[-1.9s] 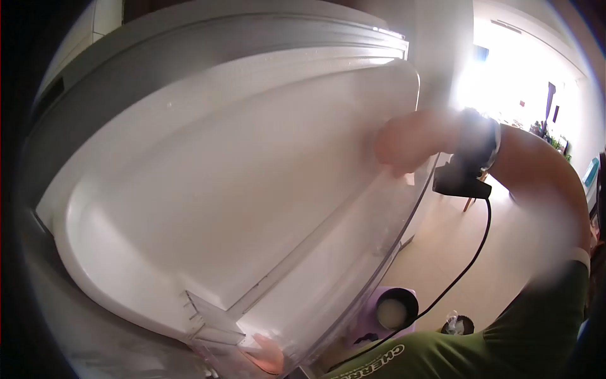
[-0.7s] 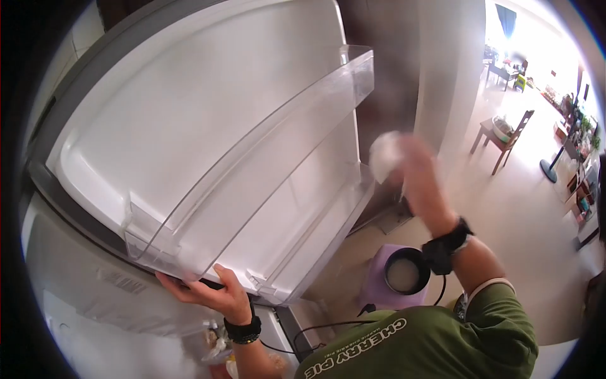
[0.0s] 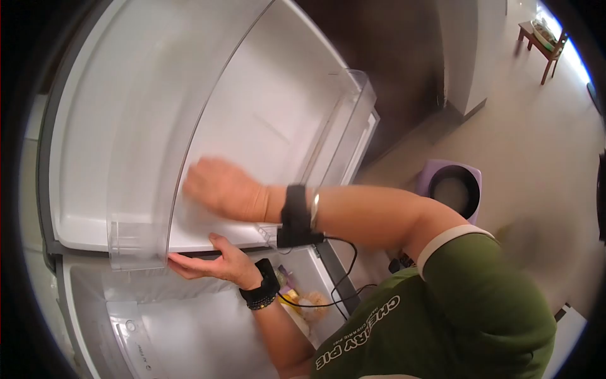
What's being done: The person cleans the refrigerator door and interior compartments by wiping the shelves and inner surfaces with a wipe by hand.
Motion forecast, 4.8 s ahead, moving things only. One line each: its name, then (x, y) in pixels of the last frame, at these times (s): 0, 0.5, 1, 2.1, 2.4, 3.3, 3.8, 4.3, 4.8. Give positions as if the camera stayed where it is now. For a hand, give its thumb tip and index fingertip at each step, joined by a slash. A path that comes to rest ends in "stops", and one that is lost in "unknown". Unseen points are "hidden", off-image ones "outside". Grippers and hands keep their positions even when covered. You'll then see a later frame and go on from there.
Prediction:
white wipe: (192, 201) (254, 78) hidden (264, 235) (277, 250) (254, 237) (213, 264) (308, 128) (229, 96)
left hand: (208, 237)/(166, 251) (209, 236)/(167, 249) (202, 239)/(158, 255) (194, 249)/(149, 270) (195, 245)/(149, 265) (219, 264)/(228, 257) (190, 274)/(199, 267) (207, 276)/(170, 277) (204, 248)/(156, 264)
right hand: (203, 188)/(201, 185) (256, 88)/(254, 80) (258, 27)/(258, 24) (278, 228)/(279, 225) (285, 249)/(296, 243) (276, 209)/(275, 220) (288, 209)/(284, 213) (294, 139)/(273, 132) (208, 130)/(202, 119)

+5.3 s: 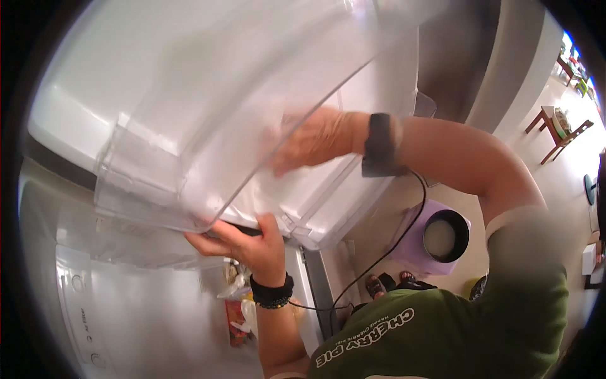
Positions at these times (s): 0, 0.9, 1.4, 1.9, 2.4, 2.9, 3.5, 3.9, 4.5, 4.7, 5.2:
white wipe: (268, 156) (344, 71) (383, 84) (376, 112) (372, 126) (304, 195) (374, 122) (317, 172) (302, 239) (309, 231) (404, 119)
left hand: (253, 212)/(193, 209) (261, 218)/(195, 212) (251, 213)/(192, 211) (248, 212)/(187, 211) (244, 211)/(186, 209) (240, 210)/(182, 213) unknown
right hand: (277, 171)/(249, 157) (324, 108)/(328, 81) (370, 102)/(374, 95) (387, 111)/(385, 107) (382, 119)/(382, 119) (318, 200)/(322, 199) (381, 113)/(382, 114) (328, 183)/(324, 180) (301, 243)/(314, 237) (318, 228)/(327, 221) (408, 127)/(408, 125)

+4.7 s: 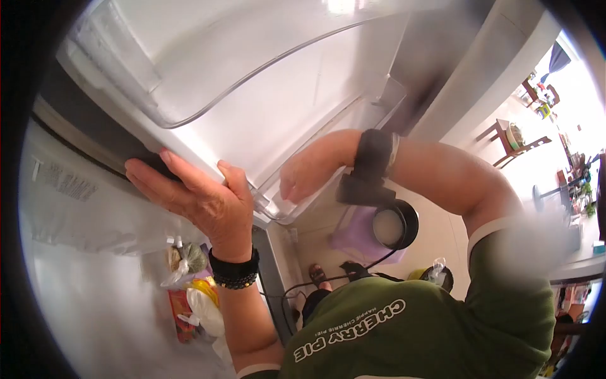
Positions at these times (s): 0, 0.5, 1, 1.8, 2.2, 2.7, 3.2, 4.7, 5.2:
white wipe: (286, 202) (380, 105) (314, 172) (360, 104) (364, 127) (292, 223) (314, 197) (362, 188) (377, 201)
left hand: (218, 160)/(161, 144) (218, 160)/(156, 149) (214, 164)/(154, 149) (211, 164)/(155, 148) (212, 169)/(153, 156) (212, 174)/(150, 161) (212, 173)/(149, 163) (379, 206)/(366, 177) (369, 207)/(368, 192)
right hand: (296, 198)/(305, 191) (383, 112)/(383, 110) (324, 168)/(323, 165) (371, 102)/(366, 101) (378, 131)/(379, 131) (295, 207)/(311, 212) (298, 199)/(308, 198) (373, 174)/(362, 163) (393, 203)/(384, 184)

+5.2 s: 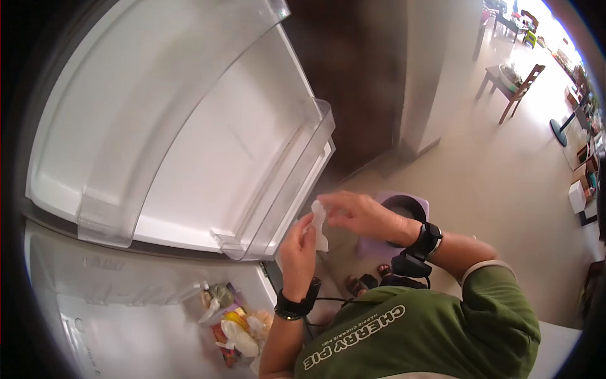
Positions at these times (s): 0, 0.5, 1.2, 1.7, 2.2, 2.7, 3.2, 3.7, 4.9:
white wipe: (319, 224) (354, 150) (260, 236) (286, 123) (295, 136) (304, 150) (371, 131) (313, 140) (276, 196)
left hand: (314, 230)/(312, 217) (260, 253)/(246, 240) (202, 240)/(164, 257) (201, 239)/(162, 261) (201, 240)/(162, 261) (199, 241)/(160, 261) (202, 239)/(163, 260) stops
right hand: (333, 221)/(321, 206) (358, 151)/(359, 139) (270, 243)/(264, 238) (290, 122)/(290, 121) (284, 141)/(285, 140) (289, 142)/(293, 139) (365, 115)/(359, 111) (314, 134)/(307, 131) (278, 188)/(276, 187)

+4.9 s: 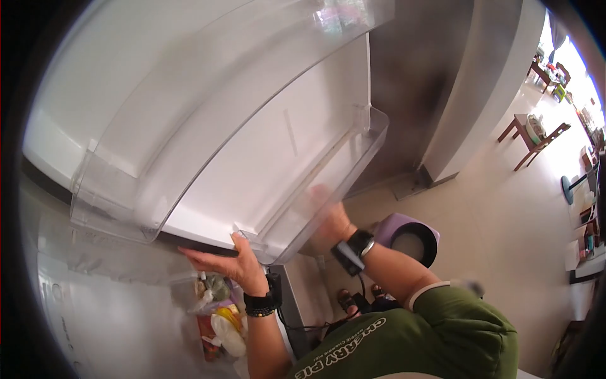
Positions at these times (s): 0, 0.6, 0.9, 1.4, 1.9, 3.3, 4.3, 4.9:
white wipe: (311, 201) (324, 174) (276, 236) (360, 148) (360, 145) (364, 180) (363, 182) (362, 189)
left hand: (231, 237)/(179, 248) (232, 237)/(181, 248) (233, 236)/(181, 247) (231, 237)/(180, 247) (231, 237)/(180, 247) (234, 237)/(179, 245) (243, 257)/(240, 249) (244, 257)/(234, 250)
right hand: (315, 194)/(312, 192) (330, 167)/(326, 167) (279, 231)/(279, 226) (366, 146)/(356, 147) (363, 141)/(356, 139) (379, 163)/(366, 157) (375, 166)/(362, 159) (372, 168)/(357, 165)

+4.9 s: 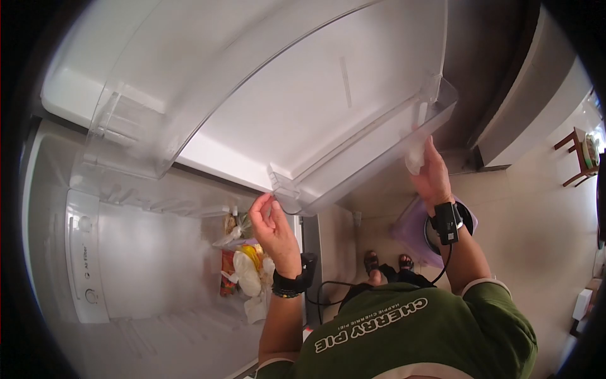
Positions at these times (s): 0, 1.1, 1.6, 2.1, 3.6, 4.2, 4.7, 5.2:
white wipe: (415, 156) (381, 136) (309, 185) (413, 128) (414, 106) (365, 148) (322, 186) (335, 185)
left hand: (276, 204)/(267, 195) (222, 182)/(156, 190) (235, 159)/(183, 156) (240, 155)/(185, 162) (258, 155)/(201, 160) (247, 155)/(203, 158) (245, 157)/(202, 157) (252, 155)/(209, 154)
right hand: (430, 137)/(415, 129) (385, 142)/(382, 129) (313, 193)/(309, 191) (411, 123)/(414, 119) (405, 117)/(414, 107) (344, 144)/(356, 129) (319, 199)/(320, 194) (340, 190)/(344, 181)

